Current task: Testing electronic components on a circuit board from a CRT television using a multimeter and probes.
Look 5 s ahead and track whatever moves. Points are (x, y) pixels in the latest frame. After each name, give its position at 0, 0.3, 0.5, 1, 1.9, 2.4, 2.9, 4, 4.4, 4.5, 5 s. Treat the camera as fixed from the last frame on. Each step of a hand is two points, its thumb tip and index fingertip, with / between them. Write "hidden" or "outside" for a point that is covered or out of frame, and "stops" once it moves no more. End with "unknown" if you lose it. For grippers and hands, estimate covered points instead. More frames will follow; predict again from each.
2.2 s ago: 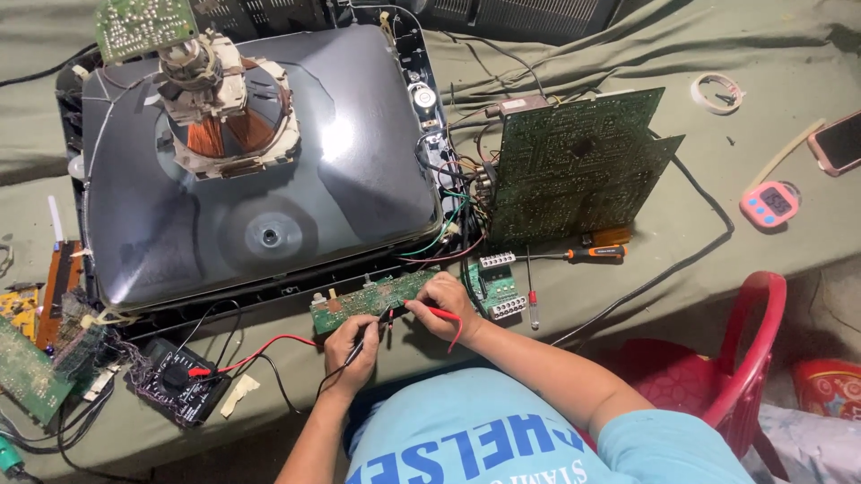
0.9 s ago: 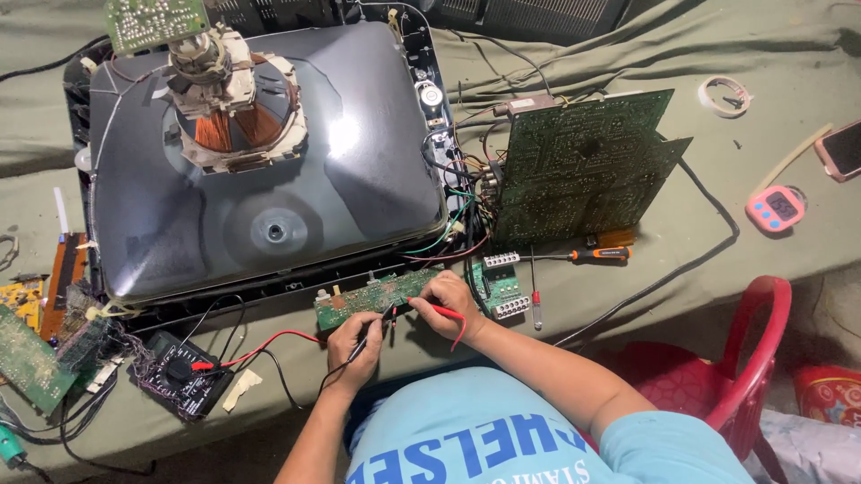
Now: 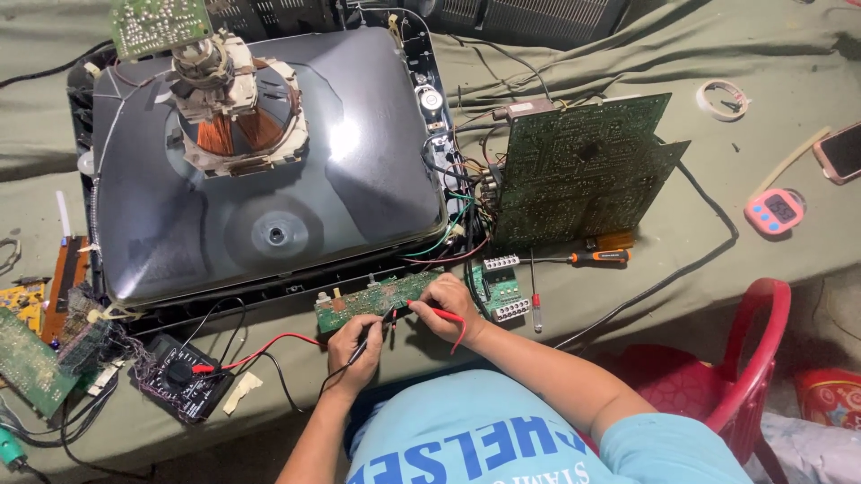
red multimeter probe: (441, 313) (441, 314) (442, 314) (443, 314) (442, 312) (442, 311) (444, 311) (436, 310) (435, 314) (436, 311) (414, 289)
black multimeter probe: (358, 350) (358, 350) (358, 350) (359, 349) (357, 349) (358, 350) (357, 347) (391, 332) (404, 325) (406, 323) (388, 319)
left hand: (376, 322)/(381, 321) (378, 323)/(381, 321) (377, 322)/(382, 321) (377, 323)/(382, 322) (374, 323)/(379, 319) (376, 324)/(380, 319) (376, 322)/(379, 318) (405, 322)/(412, 299) (414, 327)/(414, 303) (415, 325)/(413, 303) (401, 300)/(400, 291)
right hand: (411, 303)/(424, 308) (410, 303)/(423, 307) (410, 304)/(423, 309) (410, 302)/(425, 309) (411, 302)/(426, 306) (413, 302)/(428, 307) (413, 304)/(427, 307) (418, 317)/(420, 301) (412, 336)/(418, 294) (409, 336)/(417, 294) (416, 324)/(403, 276)

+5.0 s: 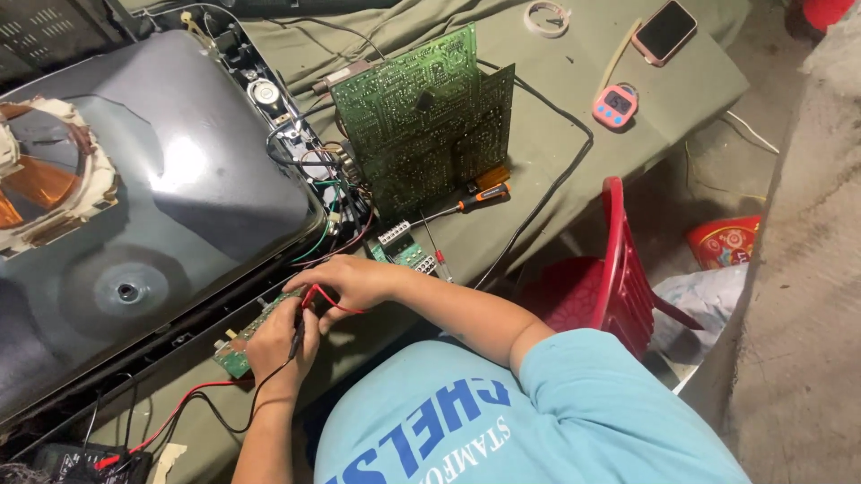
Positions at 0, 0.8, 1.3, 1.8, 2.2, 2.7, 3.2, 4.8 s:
red multimeter probe: (309, 294) (301, 301) (301, 300) (301, 301) (301, 299) (299, 301) (302, 305) (303, 310)
red plastic chair: (600, 282) (600, 282) (600, 282) (600, 282) (600, 282) (600, 282) (666, 346) (648, 282)
right hand: (319, 329)/(289, 287) (399, 141)/(401, 128) (444, 120)/(453, 93) (561, 94)/(598, 68) (565, 117)/(608, 86) (563, 219)/(581, 183) (677, 265)/(677, 257) unknown

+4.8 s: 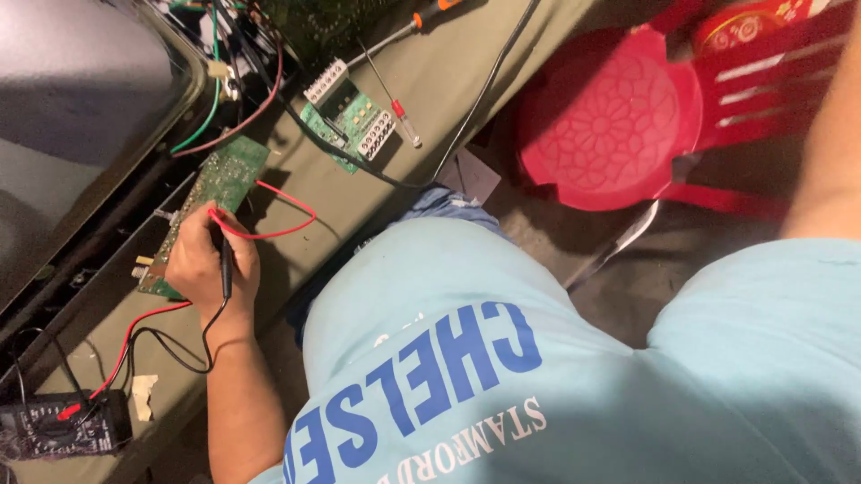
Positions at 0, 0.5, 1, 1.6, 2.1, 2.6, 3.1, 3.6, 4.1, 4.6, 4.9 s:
red multimeter probe: (219, 221) (222, 223) (229, 218) (223, 230) (235, 219) (269, 211) (262, 222) (259, 220) (260, 228) (271, 219) (269, 224)
black multimeter probe: (225, 265) (224, 267) (229, 267) (224, 277) (229, 279) (224, 303) (217, 325) (178, 358) (178, 337) (184, 338) (160, 340)
narrow green circuit board: (202, 215) (202, 215) (202, 215) (211, 230) (210, 228) (206, 224) (201, 227) (196, 221) (204, 219) (192, 227) (190, 230)
red plastic chair: (669, 114) hidden hidden (631, 148) stops
left hand: (217, 217)/(212, 211) (215, 224)/(209, 212) (219, 227)/(215, 213) (220, 246)/(208, 231) (219, 246)/(213, 233) (215, 256)/(209, 265) (202, 282)/(197, 282) (151, 325)/(155, 318) (153, 307)/(152, 301) (153, 309)/(151, 304) (128, 307)/(131, 299)

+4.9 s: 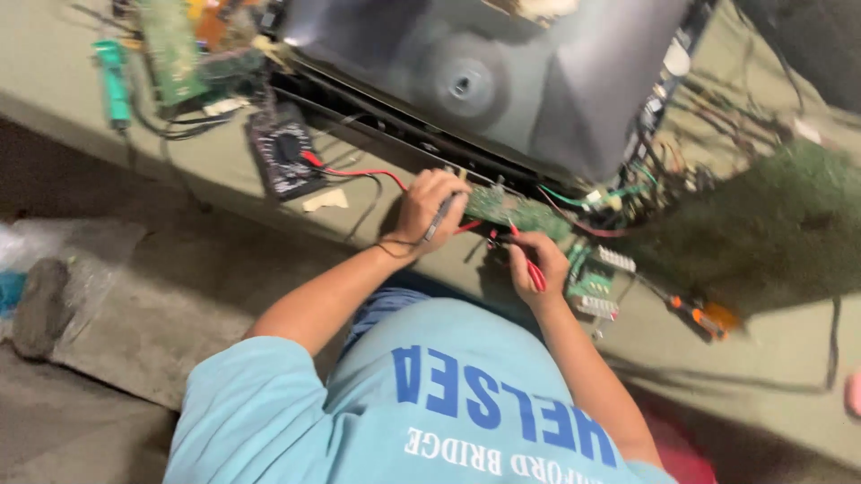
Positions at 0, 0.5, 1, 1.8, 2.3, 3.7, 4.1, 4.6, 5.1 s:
black multimeter probe: (437, 219) (467, 253) (468, 242) (473, 247) (471, 247) (469, 245) (468, 245) (468, 243) (476, 246)
left hand: (463, 195)/(468, 195) (495, 236)/(498, 231) (498, 231)/(495, 226) (506, 233)/(505, 229) (503, 230)/(505, 228) (503, 233)/(500, 230) (500, 229)/(497, 228) (497, 230)/(496, 227) (504, 238)/(509, 231)
right hand: (512, 245)/(513, 237) (523, 242)/(525, 234) (530, 243)/(533, 235) (529, 247)/(532, 236) (518, 248)/(521, 240) (514, 248)/(516, 238) (511, 250)/(512, 240) (508, 251)/(512, 240) (515, 247)/(518, 239)

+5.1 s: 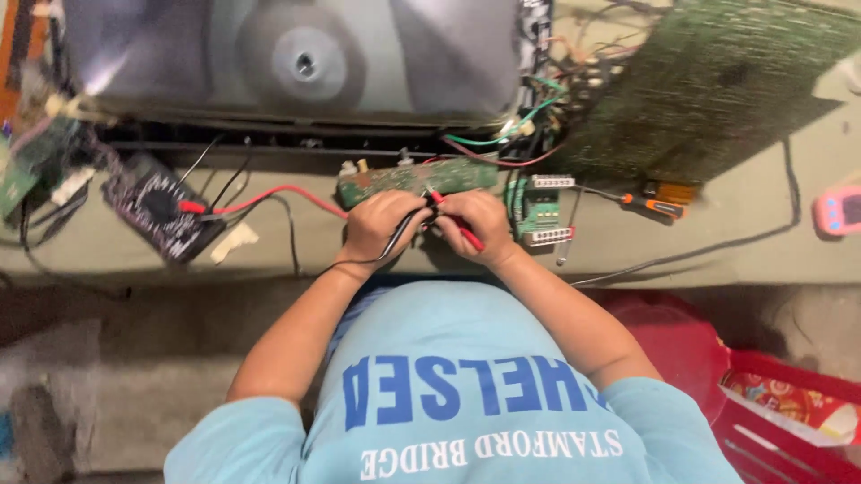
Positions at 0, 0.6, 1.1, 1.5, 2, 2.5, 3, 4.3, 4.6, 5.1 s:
red multimeter probe: (459, 223) (468, 224) (465, 221) (465, 222) (459, 241) (371, 247) (291, 221) (129, 218) (117, 226) (127, 223)
black multimeter probe: (398, 233) (399, 231) (398, 229) (398, 231) (385, 269) (361, 275) (276, 262) (121, 258) (110, 268) (116, 264)
left hand: (424, 212)/(425, 203) (429, 207)/(429, 202) (429, 205)/(427, 203) (428, 206)/(426, 203) (418, 239)/(418, 226) (365, 241)/(368, 221) (294, 220)/(291, 200) (124, 199)/(101, 202) (114, 210)/(89, 211) (129, 214)/(103, 208)
right hand: (438, 218)/(439, 207) (445, 216)/(446, 206) (443, 215)/(444, 204) (439, 220)/(442, 203) (438, 247)/(433, 213) (362, 291)/(353, 212) (408, 273)/(417, 193) (435, 204)/(413, 168) (429, 197)/(405, 158) (429, 193)/(417, 153)

